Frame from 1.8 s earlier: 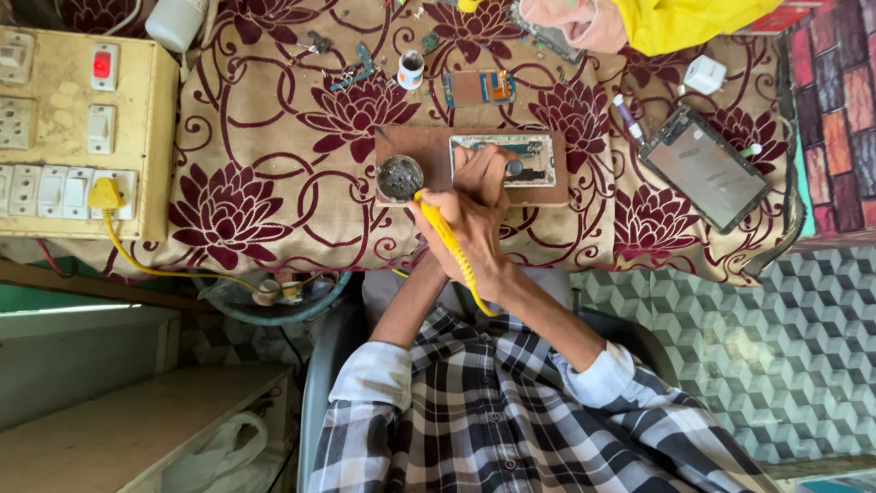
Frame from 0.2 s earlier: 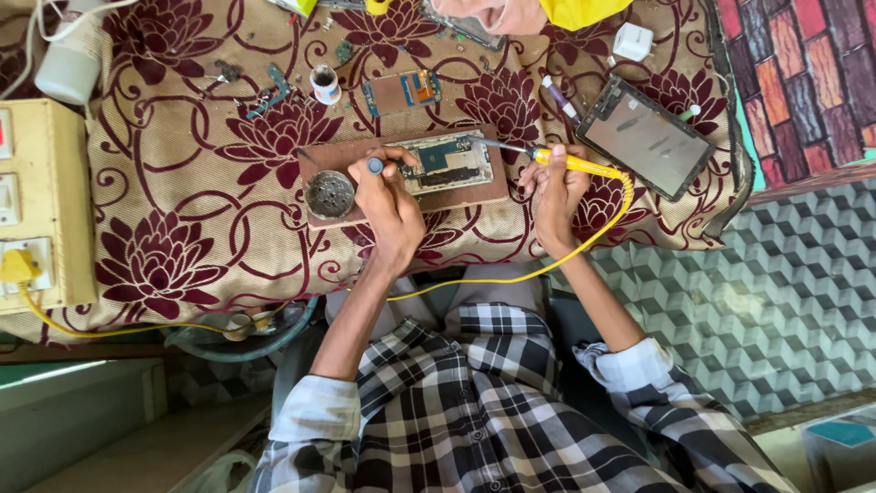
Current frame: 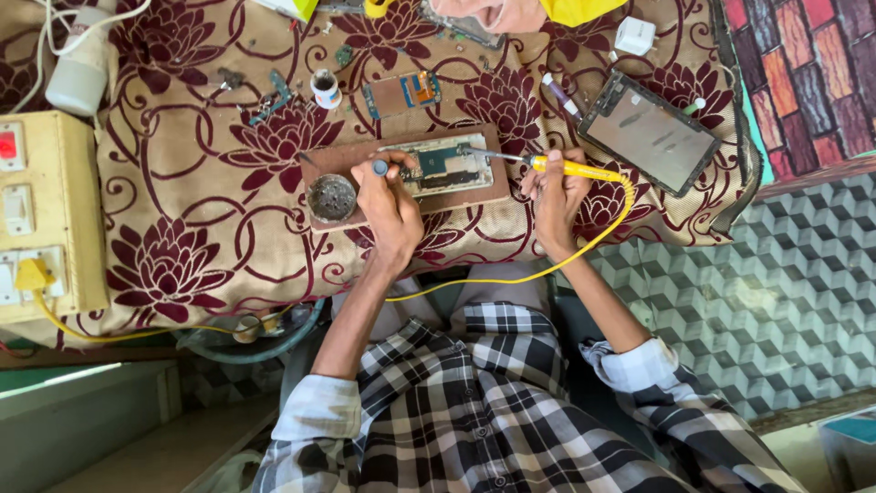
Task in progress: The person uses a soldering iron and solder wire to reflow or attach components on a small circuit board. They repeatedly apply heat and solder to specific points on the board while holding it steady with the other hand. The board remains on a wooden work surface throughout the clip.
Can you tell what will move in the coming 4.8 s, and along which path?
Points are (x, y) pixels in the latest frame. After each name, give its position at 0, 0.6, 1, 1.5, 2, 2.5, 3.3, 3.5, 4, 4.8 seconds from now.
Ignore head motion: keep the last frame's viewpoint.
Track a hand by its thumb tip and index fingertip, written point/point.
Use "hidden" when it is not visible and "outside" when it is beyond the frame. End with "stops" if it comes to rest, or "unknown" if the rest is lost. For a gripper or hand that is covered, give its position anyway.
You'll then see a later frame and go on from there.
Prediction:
grey-capped precision screwdriver: (383, 167) (395, 173) (397, 180) (380, 177) (418, 153) (417, 165) (427, 176) (441, 186) (405, 167) (416, 177)
opened white phone with circuit board: (439, 166) (439, 166) (439, 166) (439, 166) (431, 171) (430, 169) (430, 176) stops
left hand: (389, 174)/(399, 166) (401, 191)/(406, 172) (399, 192)/(410, 169) (390, 170)/(401, 170) (424, 156)/(435, 154) (422, 171)/(434, 158) (424, 196)/(445, 166) (433, 206)/(450, 169) (410, 176)/(424, 150) (416, 187)/(435, 151)
right hand: (555, 154)/(547, 164) (556, 159)/(549, 170) (572, 160)/(555, 165) (556, 157)/(551, 167) (549, 158)/(545, 171) (560, 159)/(550, 167) (547, 159)/(544, 169) (544, 157)/(538, 167) (570, 149)/(557, 162) (560, 151)/(553, 163)

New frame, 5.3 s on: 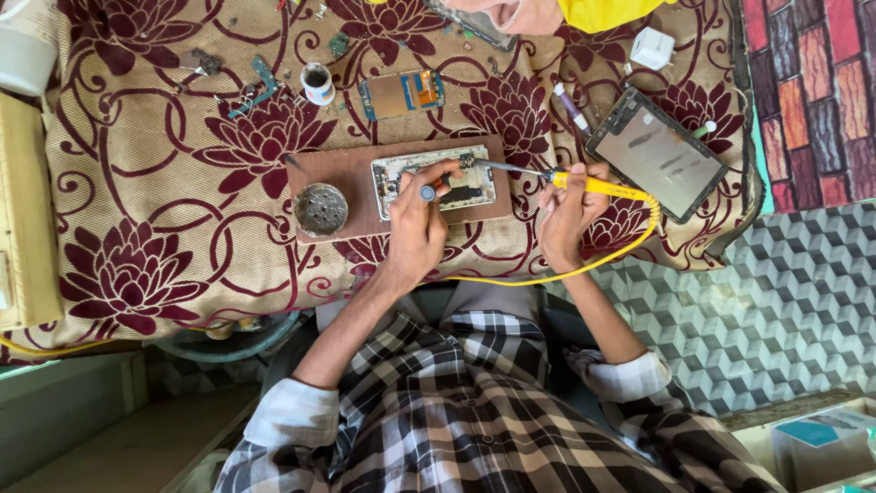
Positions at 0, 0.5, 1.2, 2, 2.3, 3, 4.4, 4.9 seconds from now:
right hand: (582, 169)/(575, 180) (574, 167)/(566, 178) (577, 163)/(572, 178) (600, 171)/(586, 164) (589, 166)/(583, 177) (575, 168)/(570, 184) (569, 172)/(566, 186) (568, 171)/(565, 188)

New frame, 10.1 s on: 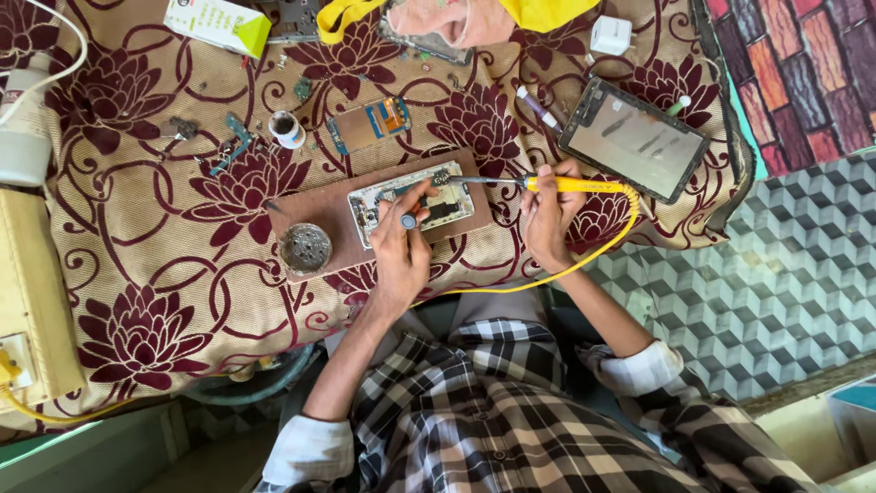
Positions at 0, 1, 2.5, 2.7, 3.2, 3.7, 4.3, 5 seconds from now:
yellow soldering iron: (547, 183) (544, 183) (554, 176) (564, 166) (580, 186) (423, 264) (378, 264) (363, 264)
grey-capped precision screwdriver: (411, 219) (411, 219) (416, 217) (416, 219) (424, 241) (574, 455) outside outside
left hand: (408, 222)/(426, 180) (410, 218)/(423, 181) (413, 214)/(425, 181) (414, 215)/(426, 180) (426, 245)/(446, 204) (589, 491)/outside outside/(618, 492) outside
right hand: (543, 167)/(546, 183) (539, 166)/(544, 183) (561, 165)/(548, 169) (577, 153)/(552, 166) (614, 176)/(568, 205) (411, 269)/(423, 253) (362, 269)/(373, 261) (349, 265)/(362, 259)

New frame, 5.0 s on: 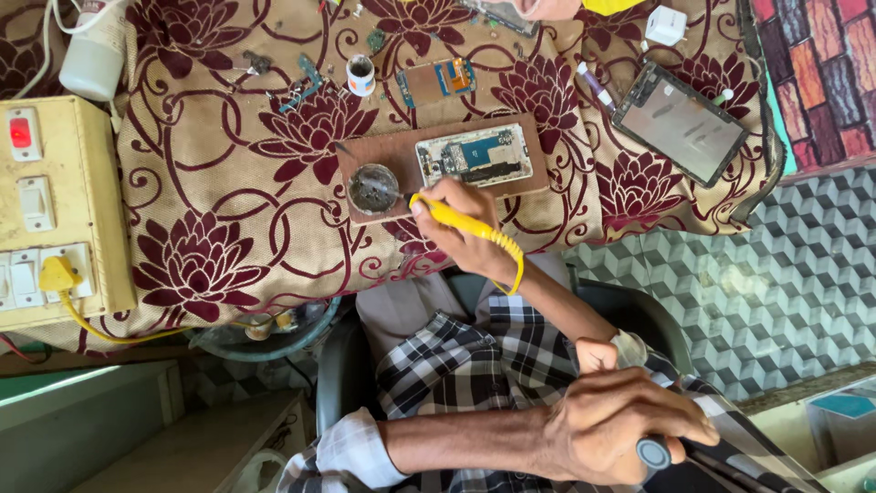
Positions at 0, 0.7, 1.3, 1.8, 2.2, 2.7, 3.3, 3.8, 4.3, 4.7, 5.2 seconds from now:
yellow soldering iron: (431, 208) (451, 231) (543, 195) (582, 157) (574, 163) (558, 166) (589, 162) (591, 164) (576, 160) (573, 161) (580, 164)
grey-capped precision screwdriver: (657, 438) hidden hidden (424, 230) (403, 173) (410, 182) (411, 183) (413, 193) (413, 191) (405, 160) (420, 152)
left hand: (691, 449)/(690, 426) (700, 438)/(702, 417) (673, 395)/(676, 380) (448, 241)/(454, 229) (416, 168)/(430, 164) (421, 175)/(428, 162) (412, 191)/(418, 155) (417, 202)/(404, 155) (417, 183)/(415, 147) (419, 162)/(406, 133) (424, 156)/(422, 129)
right hand: (418, 208)/(431, 204) (443, 230)/(454, 221) (530, 192)/(537, 189) (588, 157)/(575, 149) (581, 150)/(561, 154) (566, 160)/(547, 158) (588, 163)/(589, 150) (597, 155)/(585, 156) (579, 150)/(568, 149) (578, 152)/(568, 159) (589, 155)/(576, 160)

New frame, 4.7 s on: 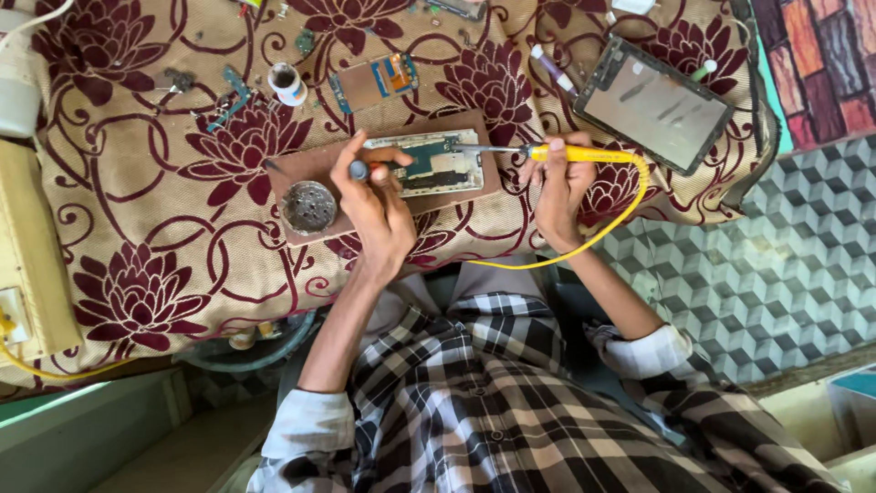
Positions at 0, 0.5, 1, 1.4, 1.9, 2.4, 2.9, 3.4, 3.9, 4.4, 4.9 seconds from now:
grey-capped precision screwdriver: (363, 170) (375, 163) (351, 173) (337, 177) (356, 182) (358, 154) (364, 161) (376, 168) (385, 169) (387, 146) (386, 152)
left hand: (378, 170)/(360, 142) (382, 165)/(374, 139) (359, 175)/(351, 147) (349, 180)/(344, 151) (357, 187)/(357, 162) (369, 153)/(365, 129) (373, 159)/(368, 138) (377, 180)/(376, 141) (382, 186)/(387, 131) (390, 155)/(392, 124) (394, 159)/(394, 130)

